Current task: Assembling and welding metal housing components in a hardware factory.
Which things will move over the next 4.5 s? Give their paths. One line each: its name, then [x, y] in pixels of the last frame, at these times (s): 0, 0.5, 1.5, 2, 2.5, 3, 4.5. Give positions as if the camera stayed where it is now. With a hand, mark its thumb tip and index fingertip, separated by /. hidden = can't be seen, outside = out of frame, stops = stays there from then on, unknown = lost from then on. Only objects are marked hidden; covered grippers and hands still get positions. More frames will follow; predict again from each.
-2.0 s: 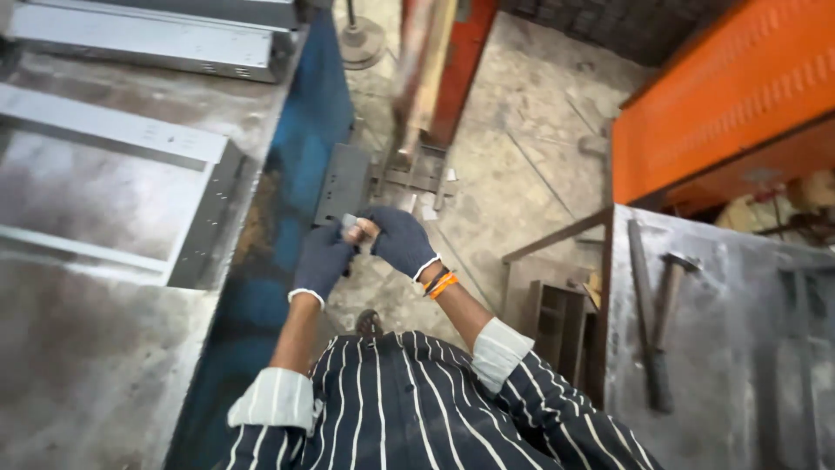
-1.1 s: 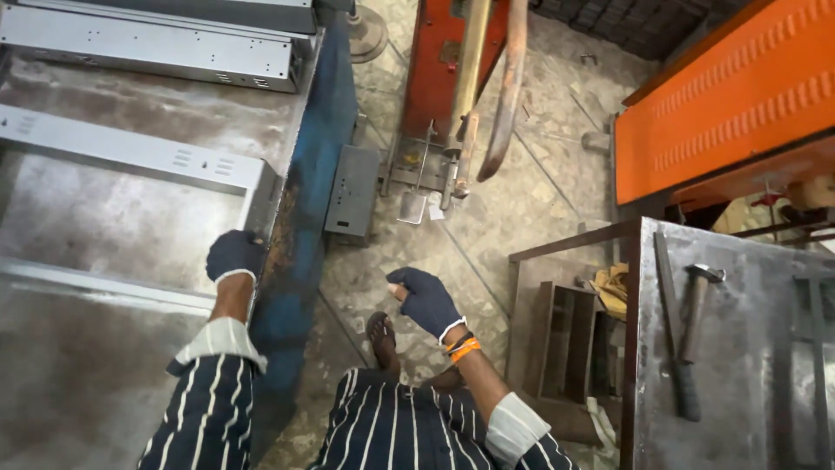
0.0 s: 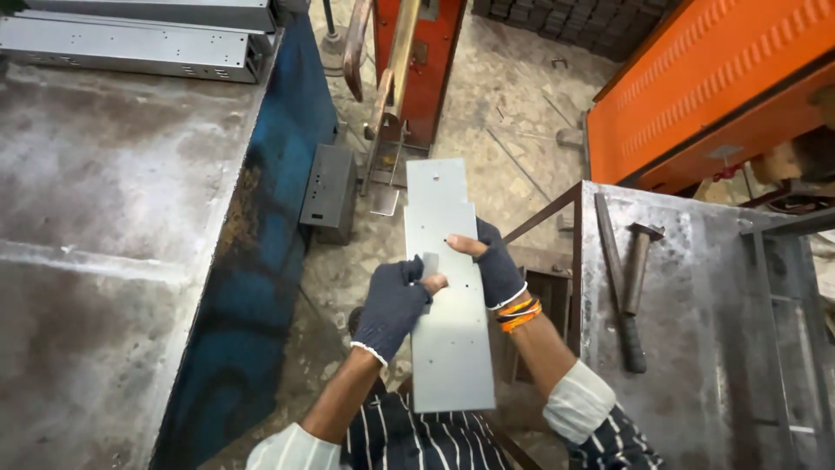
gray sheet-metal housing frame: [446, 287] [388, 244] [283, 101] [270, 62] [277, 57] [269, 64] [314, 101]
small flat metal strip: [429, 266] [388, 264] [325, 136] hidden hidden hidden hidden
left hand: [441, 279]/[435, 282] [403, 268]/[399, 274] [323, 147]/[317, 151] [333, 116]/[338, 102] [343, 110]/[348, 94] [352, 107]/[352, 82] [376, 157]/[350, 112]
right hand: [456, 236]/[442, 223] [410, 196]/[396, 191] [384, 204]/[402, 131] [385, 207]/[403, 132] [386, 207]/[400, 131] [382, 210]/[396, 129] [381, 202]/[392, 124]

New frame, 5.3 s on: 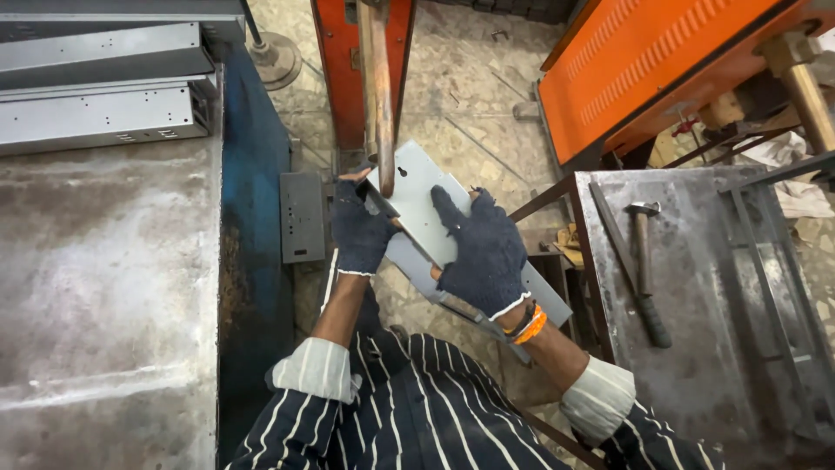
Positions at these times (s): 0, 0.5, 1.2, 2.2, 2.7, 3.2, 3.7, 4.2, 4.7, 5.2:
gray sheet-metal housing frame: [437, 238] [433, 238] [429, 239] [454, 220] [461, 218] [444, 231] [440, 240] [442, 250] [433, 262] [410, 267]
left hand: [408, 218]/[370, 177] [407, 219]/[372, 174] [404, 212]/[369, 173] [418, 217]/[372, 183] [423, 228]/[373, 199] [411, 223]/[375, 181] [413, 224]/[380, 177] [415, 228]/[383, 182] [412, 223]/[385, 168] [414, 239]/[390, 163]
right hand: [437, 269]/[438, 190] [435, 266]/[436, 188] [431, 268]/[431, 189] [459, 250]/[438, 185] [469, 250]/[438, 192] [448, 266]/[439, 204] [438, 272]/[445, 205] [445, 280]/[446, 212] [428, 285]/[449, 209] [419, 271]/[472, 199]

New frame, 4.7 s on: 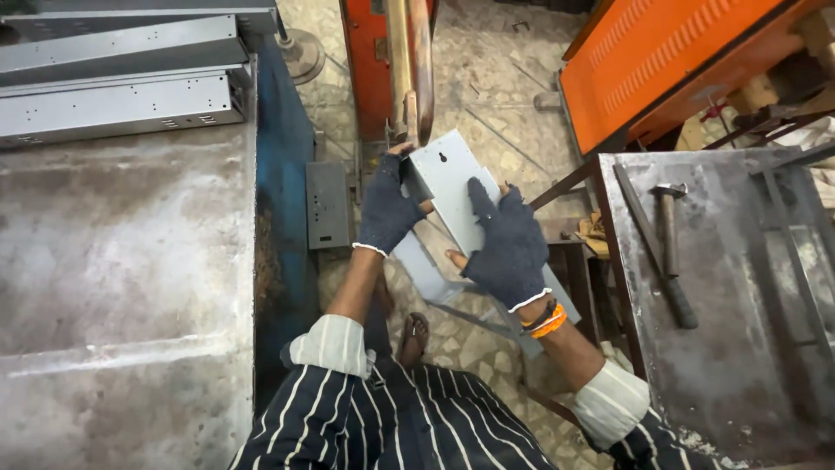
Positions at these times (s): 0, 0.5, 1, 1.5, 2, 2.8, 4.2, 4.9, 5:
gray sheet-metal housing frame: [457, 235] [434, 240] [490, 310] [489, 336] [489, 340] [347, 305] [376, 381] [368, 278] [369, 260]
small flat metal strip: hidden hidden hidden hidden hidden hidden [364, 298] [341, 193] [344, 177]
left hand: [436, 198]/[410, 143] [437, 215]/[415, 137] [423, 272]/[430, 256] [376, 263]/[377, 263] [367, 258]/[371, 263] [440, 307]/[443, 290] [344, 307]/[353, 334] [319, 202]/[333, 232] [320, 181]/[334, 207]
right hand: [452, 257]/[474, 181] [443, 245]/[496, 172] [468, 322]/[509, 253] [519, 390]/[599, 323] [616, 423]/[705, 319] [435, 340]/[436, 324] [468, 343]/[465, 313] [425, 255]/[449, 193] [408, 239]/[448, 166]

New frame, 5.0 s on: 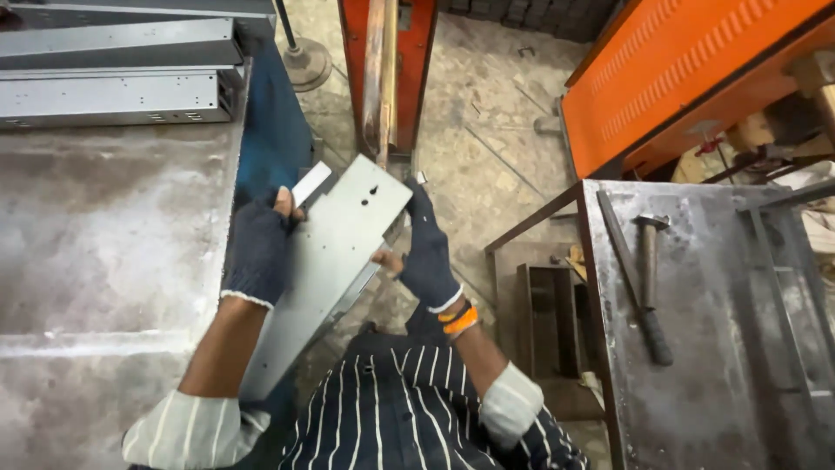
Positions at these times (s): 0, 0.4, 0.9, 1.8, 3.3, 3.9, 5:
gray sheet-metal housing frame: [326, 268] [324, 228] [330, 221] [327, 225] [328, 232] [332, 232] [320, 240]
small flat metal strip: [309, 184] [309, 148] [312, 145] [433, 162] [401, 142] [403, 141] hidden
left hand: [284, 187]/[298, 213] [283, 149]/[299, 171] [289, 148]/[304, 179] [327, 175]/[311, 139] [341, 166]/[335, 142] [341, 166]/[336, 142] [329, 177]/[325, 154]
right hand: [367, 249]/[412, 180] [363, 205]/[399, 134] [367, 191]/[404, 125] [444, 170]/[440, 157] [402, 143]/[390, 132] [376, 175]/[401, 132] [372, 199]/[388, 147]

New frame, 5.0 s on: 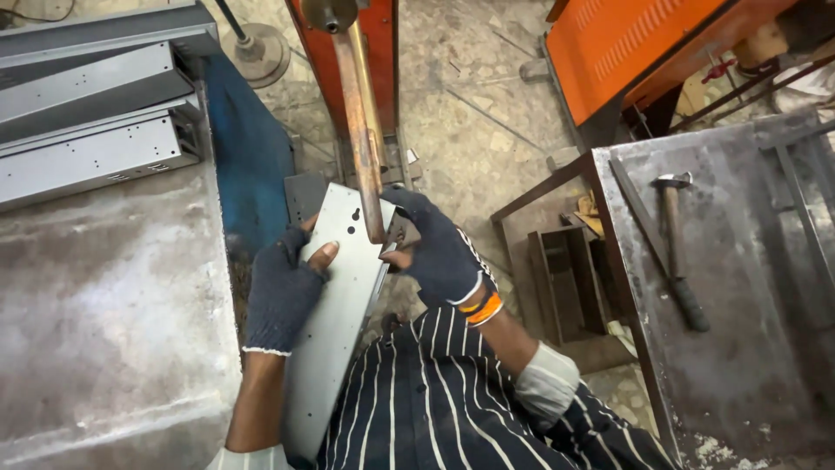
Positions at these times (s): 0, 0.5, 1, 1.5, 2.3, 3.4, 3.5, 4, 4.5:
gray sheet-metal housing frame: [337, 313] [341, 316] [342, 316] [344, 314] [343, 313] [330, 315] [329, 307] [334, 293] [321, 292]
left hand: [332, 245]/[321, 215] [337, 245]/[324, 216] [341, 249]/[325, 218] [344, 249]/[327, 218] [343, 246]/[325, 217] [340, 248]/[326, 220] [340, 242]/[330, 214] [350, 230]/[336, 212] [345, 234]/[329, 206]
right hand: [382, 256]/[388, 195] [400, 210]/[391, 192] [403, 210]/[396, 193] [404, 209]/[397, 192] [403, 206]/[394, 189] [379, 262]/[397, 205] [381, 256]/[400, 200] [391, 244]/[414, 192] [388, 258]/[415, 208]

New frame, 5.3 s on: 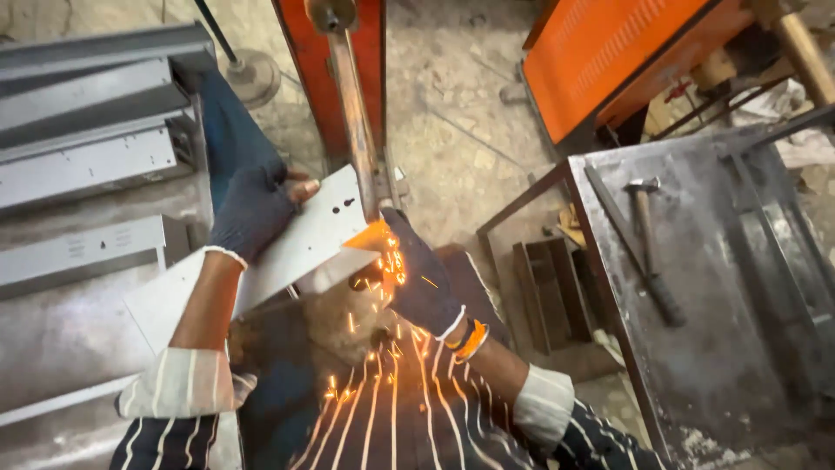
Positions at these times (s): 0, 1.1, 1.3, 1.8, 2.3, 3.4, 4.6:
gray sheet-metal housing frame: [274, 261] [370, 379] [425, 423] [502, 438] [606, 387] outside outside
small flat metal strip: hidden [477, 271] [492, 336] [623, 407] [630, 270] [656, 248] [590, 223]
left hand: [312, 183]/[304, 179] [419, 286]/[403, 249] [492, 343]/[478, 312] [610, 421]/[594, 395] [624, 288]/[603, 297] [650, 254]/[641, 266] [590, 235]/[590, 239]
right hand: [371, 275]/[376, 216] [504, 272]/[505, 269] [518, 343]/[511, 335] [563, 468]/[572, 442] [612, 450]/[642, 453] outside [690, 180]/[705, 166]

